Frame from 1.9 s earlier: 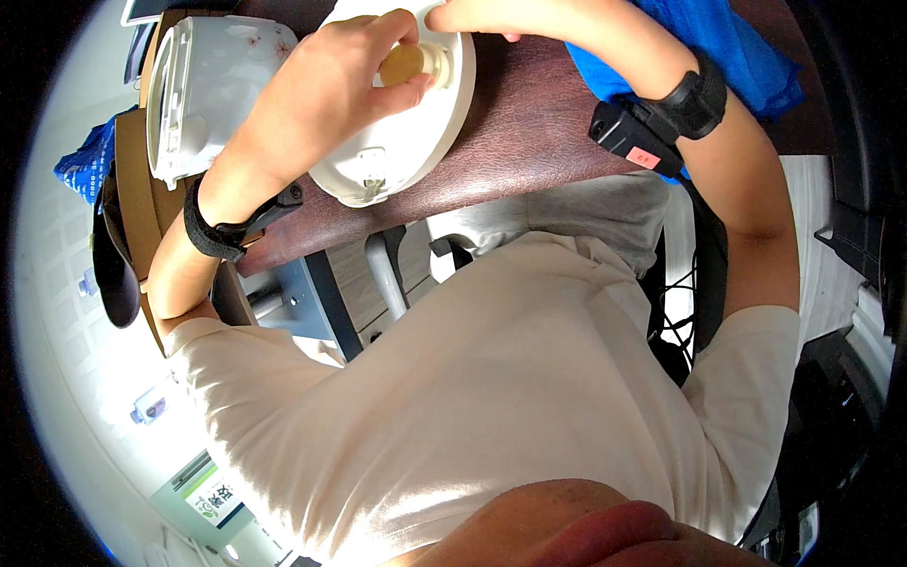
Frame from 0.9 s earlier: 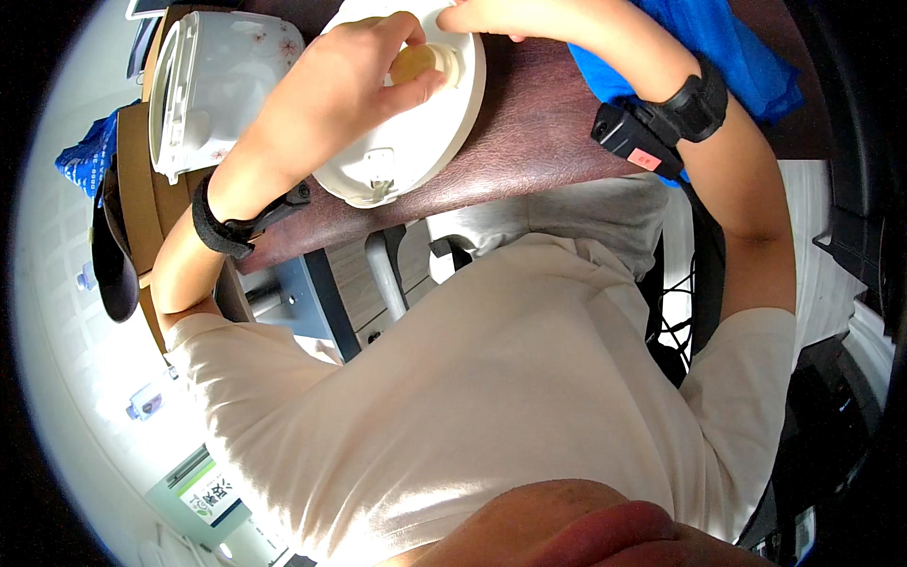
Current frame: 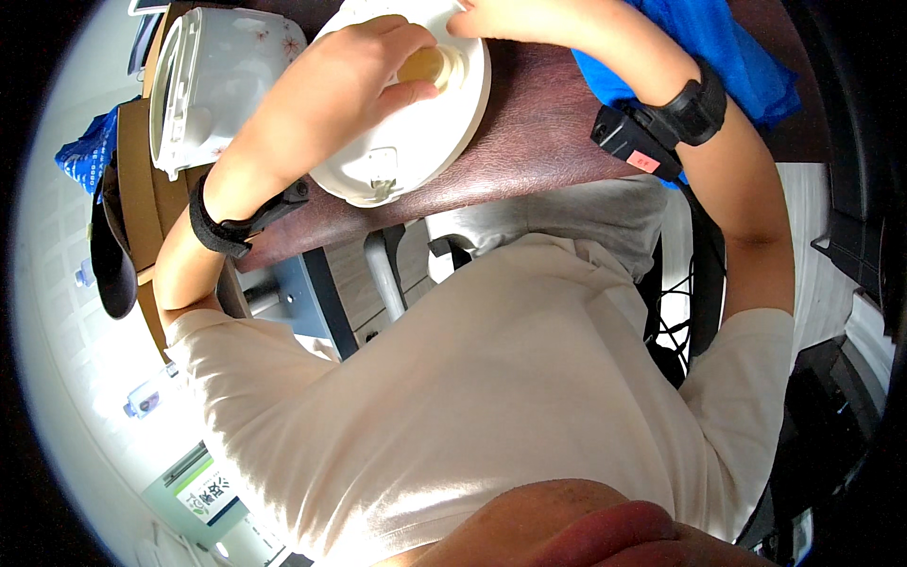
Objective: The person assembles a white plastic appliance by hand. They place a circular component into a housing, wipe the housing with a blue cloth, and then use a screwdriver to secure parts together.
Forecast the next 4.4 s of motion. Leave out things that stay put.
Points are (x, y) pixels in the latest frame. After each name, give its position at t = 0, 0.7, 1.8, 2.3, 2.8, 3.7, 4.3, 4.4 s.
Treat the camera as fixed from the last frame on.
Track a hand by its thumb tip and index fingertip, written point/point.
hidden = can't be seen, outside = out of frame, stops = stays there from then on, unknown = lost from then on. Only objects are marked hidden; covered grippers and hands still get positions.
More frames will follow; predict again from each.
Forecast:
round white plastic lid: (401, 94) (393, 103) (380, 95) stops
cream circular vent cap: (427, 67) (446, 76) (448, 69) stops
left hand: (425, 89)/(427, 47) (436, 94)/(440, 62) (359, 249)/(325, 161) (354, 203)/(328, 146) (334, 208)/(315, 151) (291, 126)/(301, 121) (265, 114)/(271, 103) (249, 88)/(255, 65)
right hand: (465, 21)/(482, 7) (479, 30)/(485, 20) outside outside outside unknown

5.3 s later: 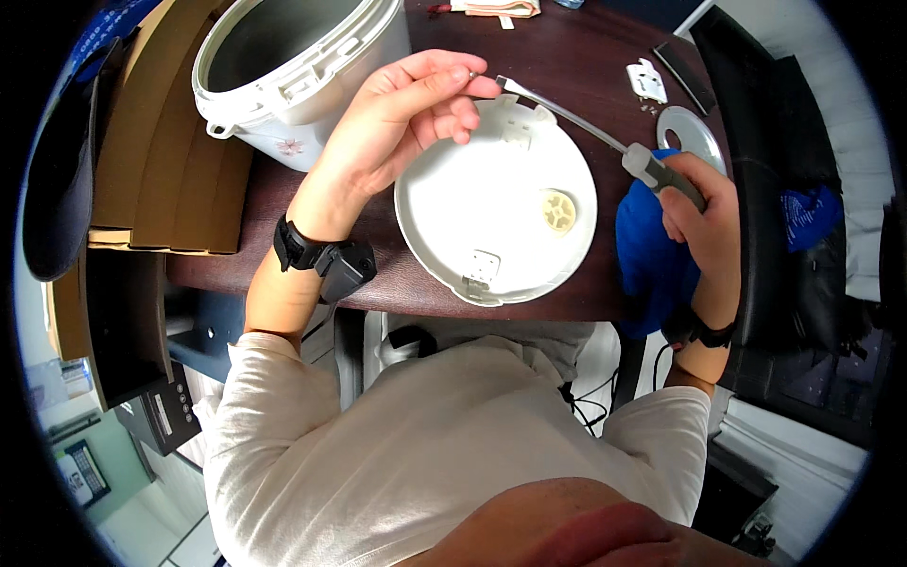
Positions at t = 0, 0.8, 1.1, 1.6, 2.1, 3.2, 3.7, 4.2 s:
gray-handled screwdriver: (636, 160) (613, 164) (611, 168) (612, 169) (599, 172) (574, 184) (578, 189) (584, 191)
small metal screw: (475, 75) (468, 82) (472, 86) (475, 88) (476, 90) (477, 90) (484, 98) (482, 88)
left hand: (455, 64)/(485, 61) (439, 72)/(478, 67) (447, 77)/(484, 69) (450, 77)/(485, 73) (459, 82)/(486, 82) (456, 87)/(496, 79) (463, 94)/(499, 94) (466, 100)/(503, 78)
right hand: (660, 191)/(654, 181) (633, 201)/(631, 180) (633, 203)/(630, 185) (633, 204)/(633, 185) (617, 210)/(619, 190) (573, 226)/(579, 178) (574, 230)/(575, 182) (586, 236)/(579, 188)

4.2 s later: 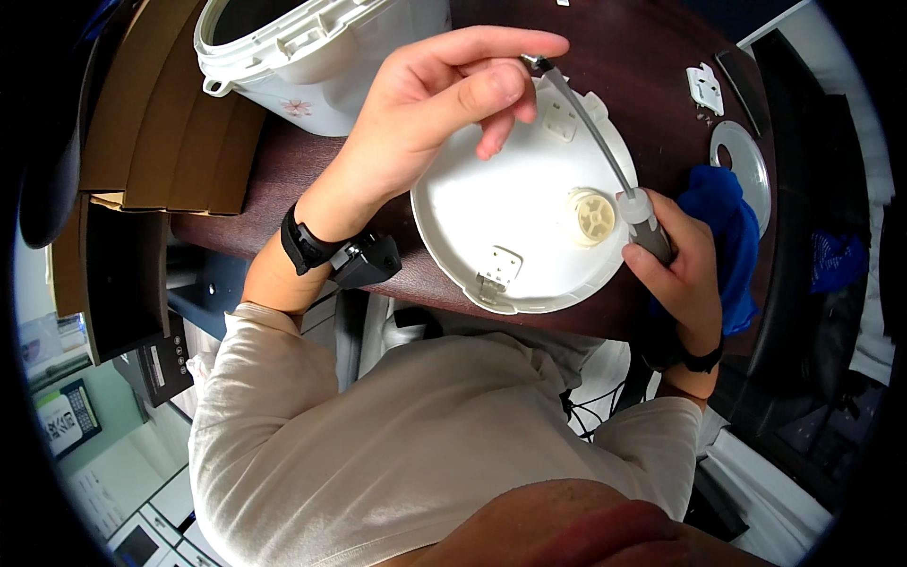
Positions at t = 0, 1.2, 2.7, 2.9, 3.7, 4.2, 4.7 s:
round white plastic lid: (524, 197) (523, 211) (522, 216) (521, 217) (527, 218) (520, 217) (529, 212)
gray-handled screwdriver: (632, 203) (641, 298) (614, 352) (588, 374) (524, 385) (413, 332) (553, 174)
small metal screw: (530, 62) (511, 264) (506, 270) (503, 273) (482, 293) (493, 289) (502, 287)
left hand: (509, 72)/(557, 53) (505, 117)/(487, 77) (493, 116)/(488, 85) (493, 116)/(486, 86) (495, 121)/(492, 93) stops
right hand: (623, 251)/(623, 195) (659, 325)/(655, 291) (661, 419)/(638, 375) (621, 450)/(614, 400) (539, 526)/(510, 428) (392, 417)/(402, 282) (529, 43)/(577, 83)

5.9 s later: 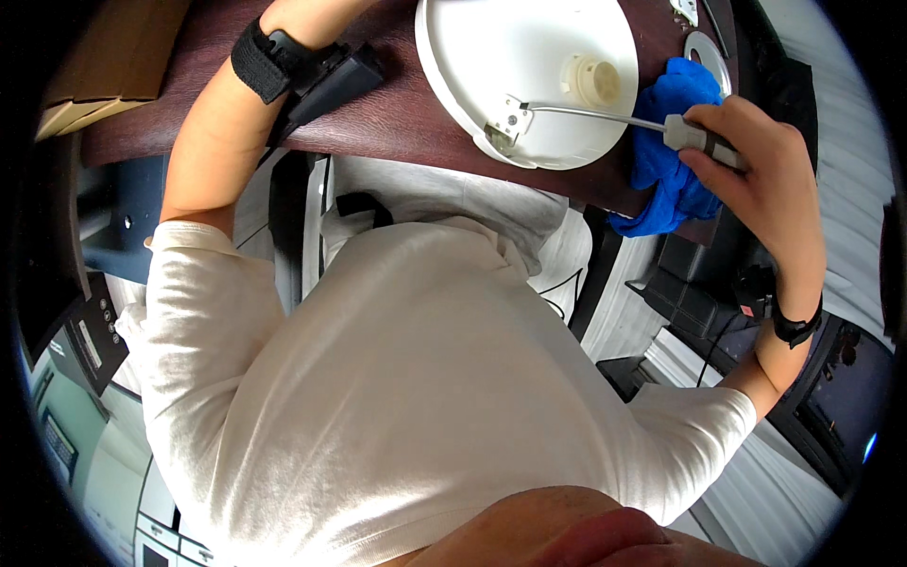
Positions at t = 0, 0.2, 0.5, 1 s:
gray-handled screwdriver: (675, 132) (668, 148) (668, 150) (665, 132)
right hand: (695, 156)/(696, 117) (681, 171)/(685, 133) (679, 173)/(681, 133) (676, 148)/(682, 115)

